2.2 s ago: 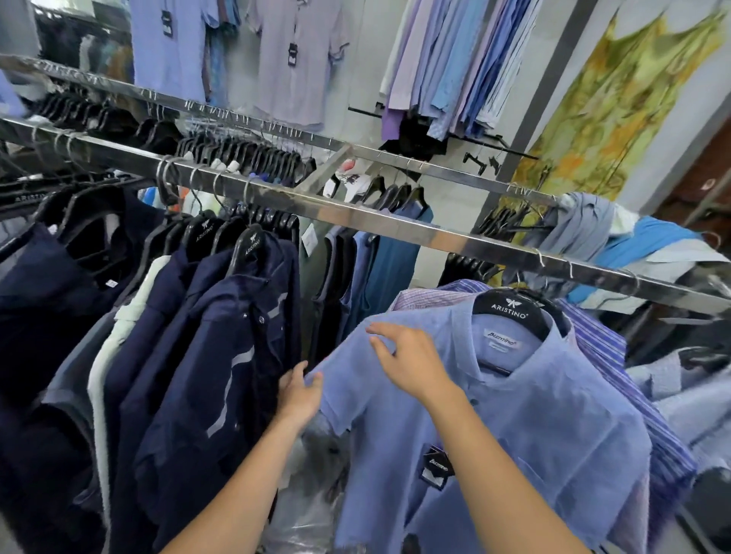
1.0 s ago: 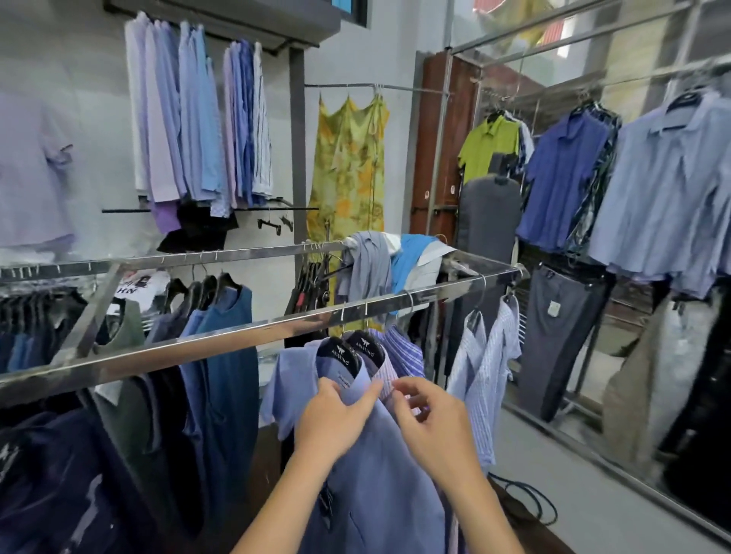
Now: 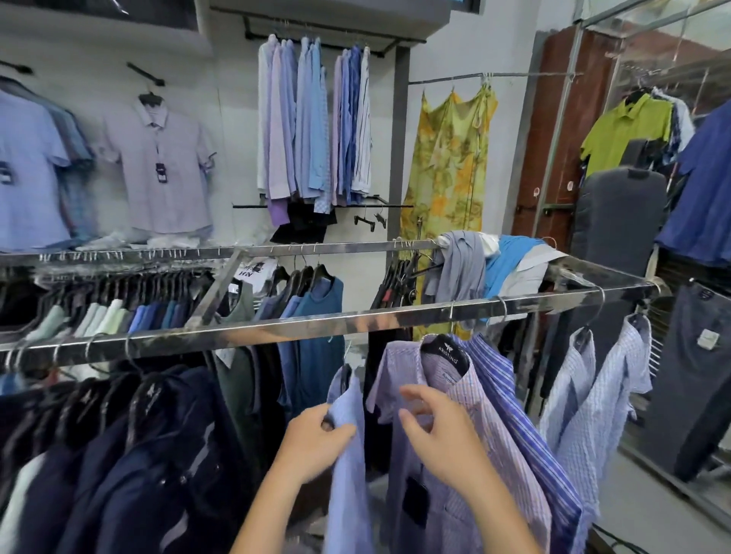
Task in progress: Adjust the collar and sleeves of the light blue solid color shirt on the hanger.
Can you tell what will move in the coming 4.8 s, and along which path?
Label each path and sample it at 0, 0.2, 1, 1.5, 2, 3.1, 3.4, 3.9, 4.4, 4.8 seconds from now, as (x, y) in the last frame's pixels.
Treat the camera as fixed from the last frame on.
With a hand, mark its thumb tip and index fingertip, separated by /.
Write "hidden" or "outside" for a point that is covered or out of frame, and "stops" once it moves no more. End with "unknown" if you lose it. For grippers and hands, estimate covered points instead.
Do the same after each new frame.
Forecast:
light blue solid shirt on hanger: (348, 480) (327, 499) (353, 508) (337, 502) (270, 513) (255, 516) stops
pale purple checked shirt on hanger: (468, 457) (468, 457) (468, 457) (468, 457) (468, 457) (417, 499) (486, 467) (550, 457) (497, 511) (475, 552)
dark blue plaid shirt on hanger: (531, 440) (531, 440) (531, 440) (531, 440) (531, 440) (531, 440) (536, 476) (610, 455) outside outside
left hand: (349, 427)/(326, 431) (328, 459)/(328, 456) (291, 395)/(309, 380) (303, 343)/(301, 340) (283, 313)/(282, 326) (402, 341)/(380, 373) (462, 379)/(429, 375) (430, 363)/(431, 382) (398, 440)/(390, 439) (373, 482)/(359, 489)
right hand: (402, 411)/(396, 388) (373, 423)/(369, 368) (369, 419)/(378, 416) (333, 411)/(326, 394) (268, 424)/(271, 373) (410, 366)/(406, 362) (471, 375)/(466, 362) (474, 385)/(469, 360) (447, 414)/(438, 369) (428, 460)/(433, 449)

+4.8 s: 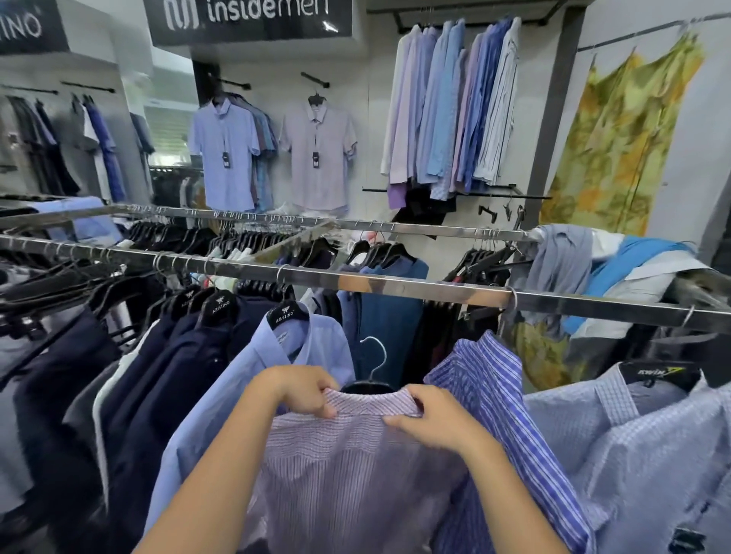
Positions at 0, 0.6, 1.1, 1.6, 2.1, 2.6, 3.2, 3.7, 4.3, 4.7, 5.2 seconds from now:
pale purple checked shirt on hanger: (354, 480) (431, 495) (403, 475) (343, 459) (372, 431) (365, 425) (355, 435) (355, 423) stops
dark blue plaid shirt on hanger: (508, 440) (508, 440) (508, 440) (508, 440) (473, 481) (430, 458) (428, 434) stops
pale gray-blue striped shirt on hanger: (577, 423) (577, 423) (577, 423) (577, 423) (577, 423) (577, 423) (577, 423) (554, 482) (570, 499) (557, 507) (609, 546)
white and blue checked shirt on hanger: (674, 480) (674, 480) (674, 480) (674, 480) (674, 480) (674, 480) (674, 480) (674, 480) (722, 517) (674, 508) (687, 524)
left hand: (334, 413)/(322, 413) (420, 354)/(415, 357) (410, 270)/(400, 298) (388, 271)/(381, 284) (407, 299)/(400, 317) (358, 342)/(348, 349) (383, 304)/(371, 302) (630, 361)/(608, 367) (618, 394)/(603, 375) (583, 391)/(565, 377) outside
right hand: (384, 416)/(399, 413) (420, 416)/(425, 396) (402, 364)/(408, 317) (343, 352)/(369, 322) (458, 361)/(497, 329) (429, 376)/(476, 332) (456, 347)/(481, 333) (640, 372)/(642, 351) outside (701, 393)/outside (681, 394)/(713, 344)

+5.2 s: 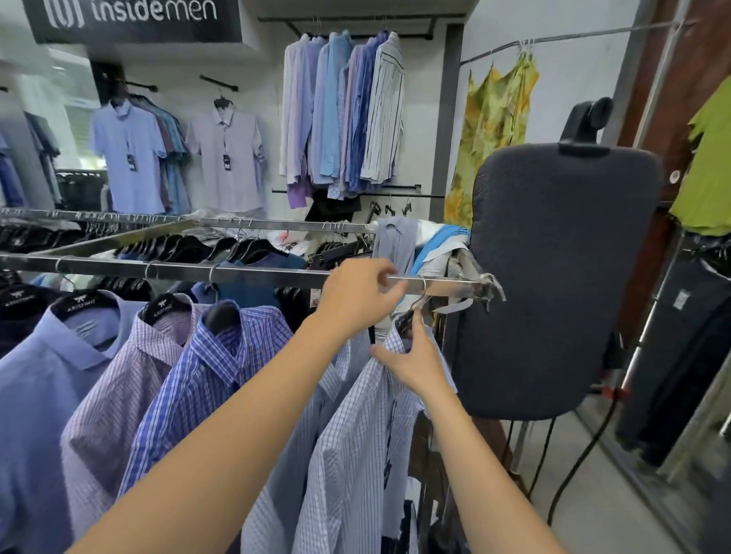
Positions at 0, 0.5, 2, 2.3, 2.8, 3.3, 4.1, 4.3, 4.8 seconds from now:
pale purple checked shirt on hanger: (120, 406) (120, 406) (120, 406) (120, 406) (120, 406) (120, 406) (120, 406) (120, 406) (133, 367)
dark blue plaid shirt on hanger: (200, 394) (200, 394) (200, 394) (200, 394) (200, 394) (200, 394) (230, 404) (222, 410) (215, 412)
pale gray-blue striped shirt on hanger: (291, 468) (291, 468) (305, 437) (303, 439) (309, 430) (295, 440) (291, 434) (301, 433) (284, 443)
white and blue checked shirt on hanger: (365, 445) (395, 447) (409, 379) (409, 379) (419, 445) (419, 439) (417, 397) stops
left hand: (405, 279)/(396, 274) (438, 280)/(425, 277) (336, 283)/(339, 273) (334, 282)/(337, 271) (332, 291)/(339, 268) (300, 289)/(310, 266) (231, 349)/(226, 320) (225, 319)/(215, 321) (143, 328)/(126, 332)
right hand: (370, 344)/(418, 304) (392, 352)/(427, 311) (289, 333)/(330, 312) (295, 338)/(327, 314) (398, 353)/(398, 324) (381, 333)/(382, 340) (308, 325)/(324, 318) (321, 328)/(331, 319) (314, 324)/(321, 316)

